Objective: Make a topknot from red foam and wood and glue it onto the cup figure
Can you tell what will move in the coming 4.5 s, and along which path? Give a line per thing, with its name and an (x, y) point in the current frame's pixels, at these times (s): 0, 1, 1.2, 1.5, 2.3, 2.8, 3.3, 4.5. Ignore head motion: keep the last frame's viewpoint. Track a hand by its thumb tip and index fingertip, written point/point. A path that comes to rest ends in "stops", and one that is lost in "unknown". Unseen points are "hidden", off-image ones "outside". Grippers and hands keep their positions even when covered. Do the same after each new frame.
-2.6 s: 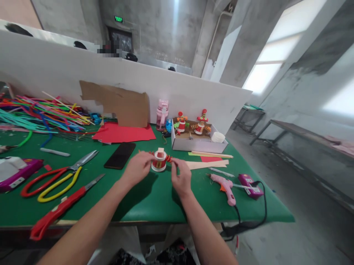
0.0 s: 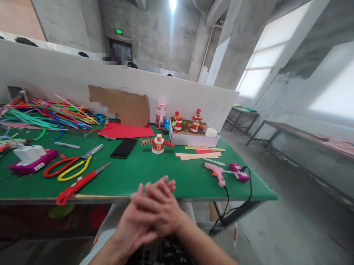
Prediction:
left hand: (153, 189)/(173, 194) (166, 147)/(160, 153) (161, 147)/(155, 153) (160, 144)/(155, 151) (142, 132)/(137, 140) (143, 133)/(138, 140) stops
right hand: (152, 193)/(144, 204) (190, 139)/(184, 133) (177, 138)/(173, 139) (186, 147)/(184, 148) (183, 157)/(181, 152) (184, 156)/(181, 153) (184, 152)/(181, 153) (191, 142)/(187, 141)

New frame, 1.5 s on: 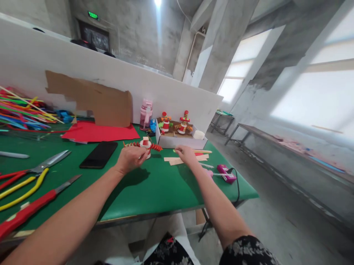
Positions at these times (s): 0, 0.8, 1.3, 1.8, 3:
left hand: (148, 150)/(141, 158) (125, 136)/(118, 146) (126, 137)/(120, 146) (128, 138)/(121, 147) (128, 139)/(122, 149)
right hand: (176, 151)/(173, 152) (172, 162)/(170, 157) (173, 161)/(170, 158) (173, 157)/(170, 158) (180, 146)/(176, 144)

